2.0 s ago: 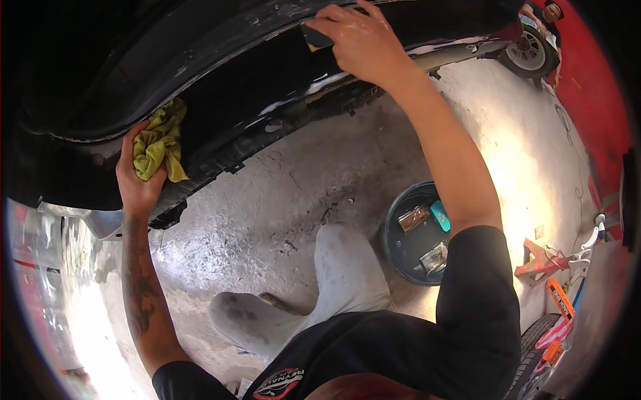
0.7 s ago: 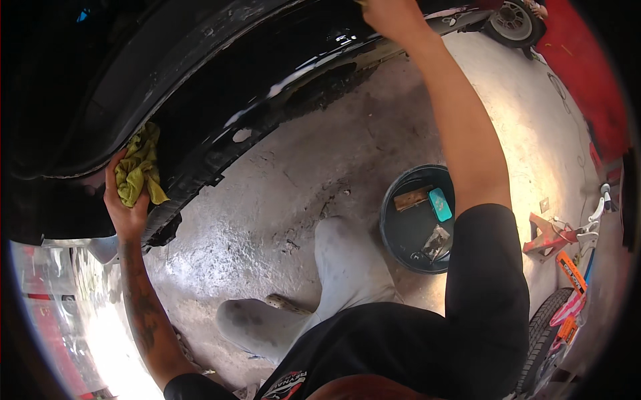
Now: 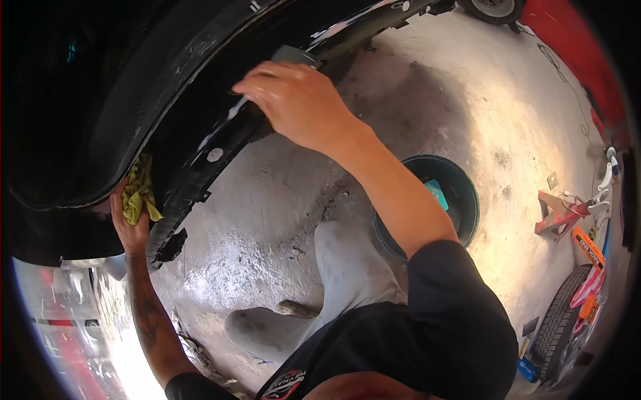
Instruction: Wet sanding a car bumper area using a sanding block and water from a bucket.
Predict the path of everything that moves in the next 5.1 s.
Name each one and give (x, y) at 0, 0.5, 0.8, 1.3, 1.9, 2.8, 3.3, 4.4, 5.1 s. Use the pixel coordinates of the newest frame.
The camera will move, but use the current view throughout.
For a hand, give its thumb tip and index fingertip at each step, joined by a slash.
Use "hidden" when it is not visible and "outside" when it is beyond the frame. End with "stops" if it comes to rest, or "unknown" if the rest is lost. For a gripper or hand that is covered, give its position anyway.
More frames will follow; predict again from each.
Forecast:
yellow-green cloth: (138, 190) (152, 177) (167, 151) outside outside outside stops
dark gray sanding block: (294, 59) (379, 159) (406, 199) (434, 246) (355, 130) (300, 51) (294, 63) (279, 63) (327, 35)
left hand: (140, 206)/(125, 175) (165, 193)/(147, 158) (168, 168)/(163, 136) outside outside outside stops
right hand: (254, 92)/(242, 85) (400, 225)/(398, 217) (409, 241)/(411, 235) (436, 250)/(443, 236) (365, 114)/(386, 116) (296, 33)/(312, 25) (305, 49)/(327, 52) (280, 50)/(286, 54) (321, 25)/(331, 29)

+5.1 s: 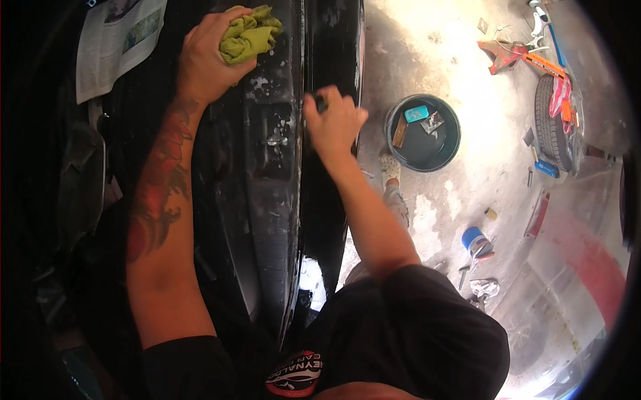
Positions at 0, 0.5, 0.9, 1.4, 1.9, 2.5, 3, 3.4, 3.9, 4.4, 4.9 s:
yellow-green cloth: (249, 35) (253, 36) (256, 36) (259, 50) (258, 58) stops
dark gray sanding block: (324, 105) (328, 67) (329, 40) outside outside outside outside outside outside outside outside
left hand: (252, 48)/(258, 6) (253, 54)/(255, 7) (254, 59)/(257, 9) (259, 66)/(260, 20) (261, 77)/(258, 34) (258, 78)/(257, 35) (260, 81)/(256, 38) (261, 79)/(257, 36) (261, 81)/(258, 36) (261, 76)/(258, 33) (261, 82)/(257, 38)
right hand: (307, 97)/(319, 96) (310, 58)/(322, 55) (313, 32)/(323, 30) outside outside outside outside outside outside outside outside

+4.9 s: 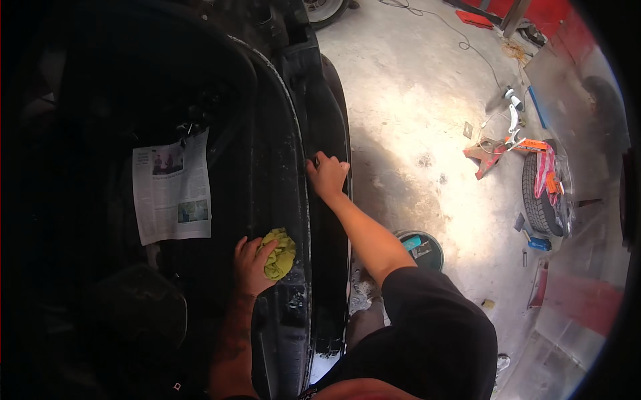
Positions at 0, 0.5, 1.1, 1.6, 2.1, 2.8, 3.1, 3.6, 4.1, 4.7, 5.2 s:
dark gray sanding block: (319, 164) (317, 208) (321, 211) (320, 210) (319, 211) (318, 211) (318, 210) (317, 210) (317, 209) (317, 208) (317, 216)
right hand: (308, 161)/(315, 159) (308, 204)/(314, 203) (309, 205)/(316, 203) (309, 205)/(316, 204) (308, 205)/(315, 204) (308, 206)/(314, 203) (308, 205)/(314, 203) (307, 206)/(314, 204) (307, 205)/(314, 203) (307, 205)/(313, 202) (308, 213)/(314, 211)

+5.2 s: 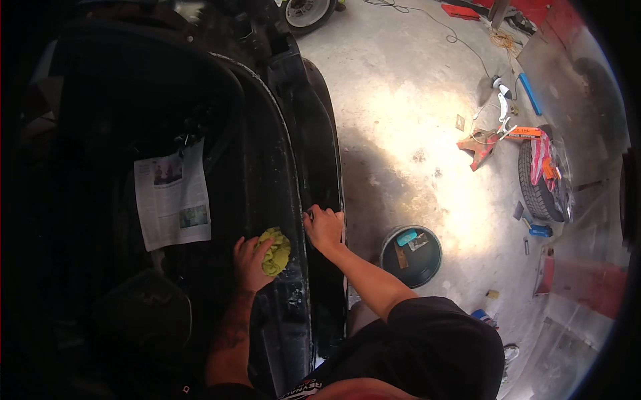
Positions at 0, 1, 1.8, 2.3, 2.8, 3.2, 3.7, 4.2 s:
dark gray sanding block: (314, 216) (312, 208) (312, 203) (312, 202) (317, 215) (317, 234) (317, 264) (311, 212)
right hand: (305, 213)/(311, 211) (304, 202)/(309, 200) (303, 198)/(309, 194) (304, 201)/(309, 198) (308, 211)/(314, 208) (308, 236)/(313, 234) (307, 257)/(312, 256) (303, 206)/(308, 204)

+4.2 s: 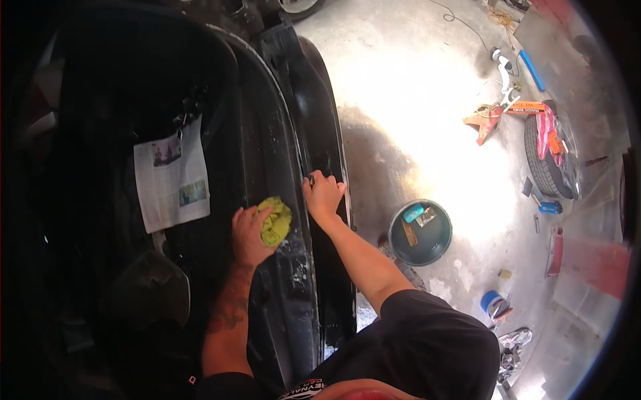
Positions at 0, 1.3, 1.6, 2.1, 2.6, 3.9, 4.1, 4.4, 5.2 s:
yellow-green cloth: (273, 221) (274, 228) (275, 224) (274, 214) (322, 229) hidden hidden hidden (407, 194)
dark gray sanding block: (314, 182) (298, 102) (334, 177) (413, 238) (464, 204) (420, 211) (416, 217) (407, 207) (410, 156)
dark round water bucket: (420, 232) (420, 232) (420, 232) (420, 232) (420, 232) (412, 240) (412, 241) (414, 232) (411, 189)
left hand: (278, 235)/(271, 206) (280, 243)/(271, 215) (279, 237)/(271, 209) (276, 228)/(268, 200) (331, 230)/(314, 215) (409, 245)/(406, 249) (405, 239)/(402, 244) (409, 236)/(407, 243) (413, 196)/(400, 193)
right hand: (306, 176)/(311, 174) (286, 96)/(292, 90) (326, 162)/(332, 159) (408, 231)/(408, 223) (457, 194)/(454, 191) (403, 210)/(403, 214) (399, 213)/(397, 217) (394, 201)/(390, 203) (397, 151)/(397, 150)

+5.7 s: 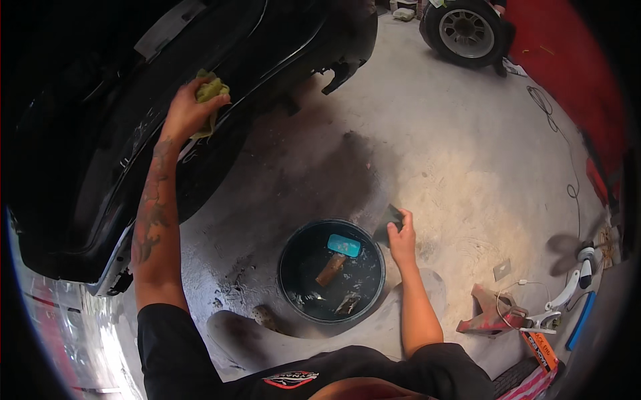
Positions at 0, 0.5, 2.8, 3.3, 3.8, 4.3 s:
yellow-green cloth: (209, 98) (260, 45) (240, 129) (235, 135) (240, 130) (247, 132)
dark gray sanding block: (389, 226) hidden hidden (306, 271) (389, 244) hidden
left hand: (226, 90)/(209, 71) (286, 42)/(271, 30) (219, 141)/(249, 114) (206, 151)/(240, 121) (214, 148)/(247, 118) (219, 150)/(252, 121)
right hand: (390, 222)/(394, 211) (337, 266)/(336, 261) outside (316, 260)/(320, 259) (388, 239)/(395, 233) (338, 284)/(348, 277)

